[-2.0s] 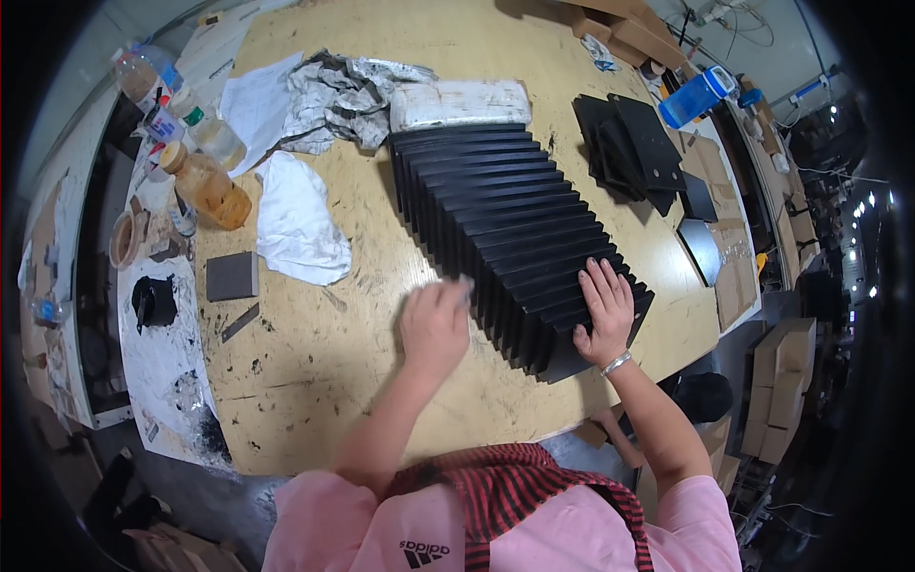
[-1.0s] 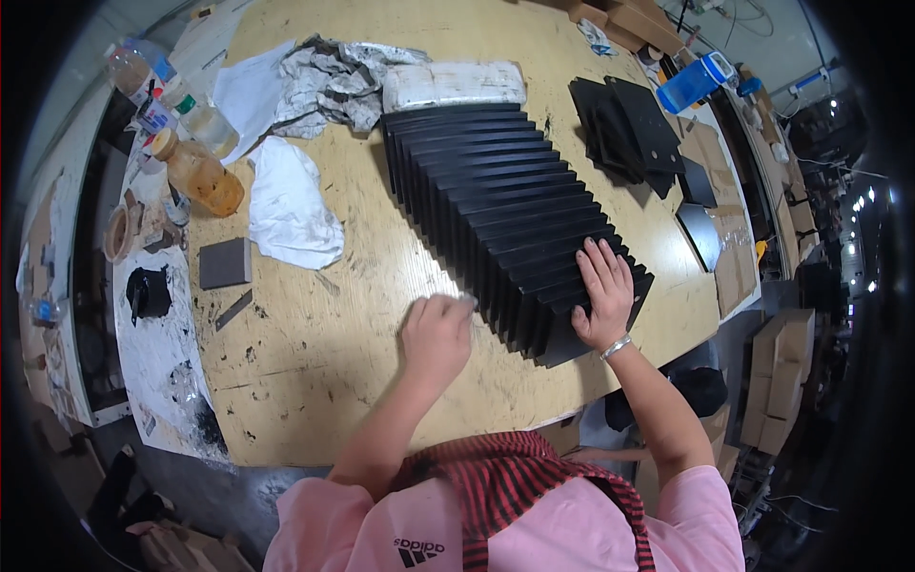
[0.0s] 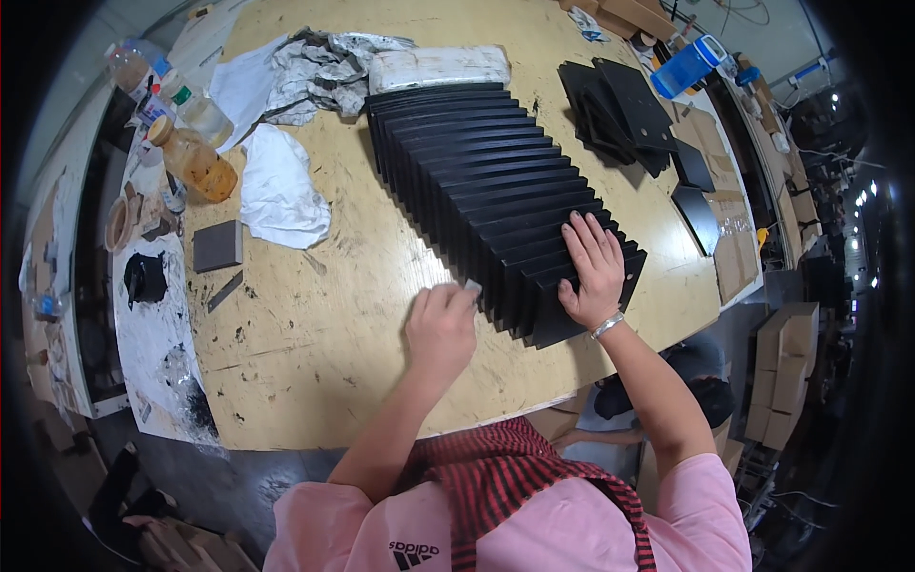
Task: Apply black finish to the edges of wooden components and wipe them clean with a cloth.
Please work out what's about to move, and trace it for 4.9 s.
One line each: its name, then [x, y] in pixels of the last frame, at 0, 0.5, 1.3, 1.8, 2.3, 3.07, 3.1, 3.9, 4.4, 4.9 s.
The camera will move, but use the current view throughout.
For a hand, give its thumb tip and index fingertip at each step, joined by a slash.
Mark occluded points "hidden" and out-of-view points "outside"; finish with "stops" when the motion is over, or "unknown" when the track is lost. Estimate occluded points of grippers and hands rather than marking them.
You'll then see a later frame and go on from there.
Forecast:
small grey sanding sponge piece: [472, 289] [484, 322] [496, 321] [370, 304] [176, 316] stops
white wiping cloth: [282, 190] [282, 190] [282, 190] [282, 190] [282, 190] [294, 194] [299, 193] [511, 281] [520, 305] [518, 350]
left hand: [469, 307]/[473, 299] [477, 331]/[480, 319] [484, 320]/[486, 303] [348, 298]/[358, 286] [188, 311]/[180, 305] [293, 199]/[279, 168] [295, 195]/[281, 164] [502, 301]/[532, 276] [522, 336]/[540, 323] [536, 358]/[537, 357]

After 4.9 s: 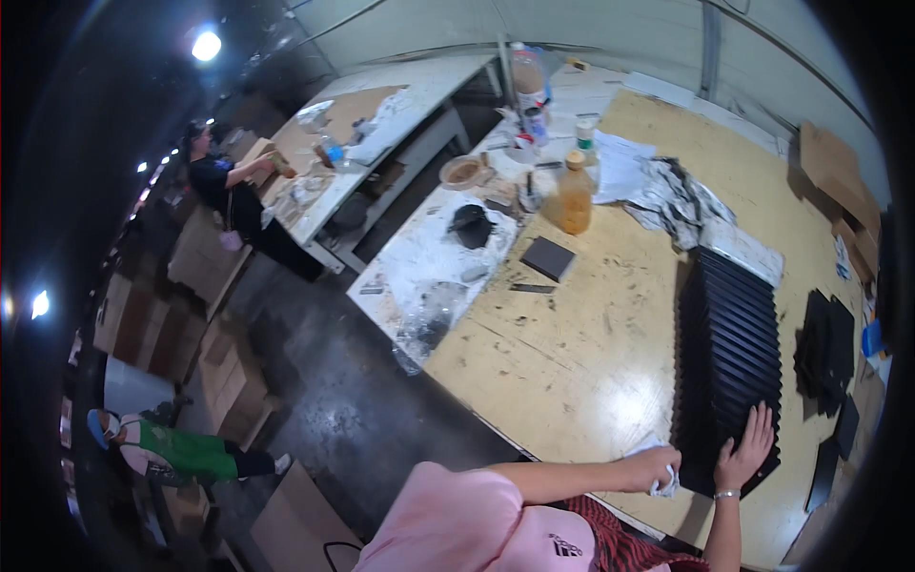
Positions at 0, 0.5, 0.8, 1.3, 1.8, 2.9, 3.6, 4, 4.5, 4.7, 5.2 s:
white wiping cloth: [659, 469] [687, 437] [659, 460] [682, 414] [670, 498] [654, 451] [670, 416] [659, 398] [674, 350] [659, 366] [652, 321]
left hand: [663, 484]/[664, 483] [670, 446]/[681, 447] [655, 463]/[661, 462] [667, 426]/[675, 428] [669, 541]/[697, 539] [650, 472]/[657, 475] [654, 420]/[661, 426] [646, 397]/[674, 393] [655, 363]/[680, 341] [646, 378]/[674, 360] [642, 330]/[665, 311]
right hand: [731, 434]/[757, 406] [719, 427]/[745, 400] [719, 426]/[745, 401] [721, 424]/[746, 398] [719, 420]/[745, 394] [718, 425]/[745, 398] stops

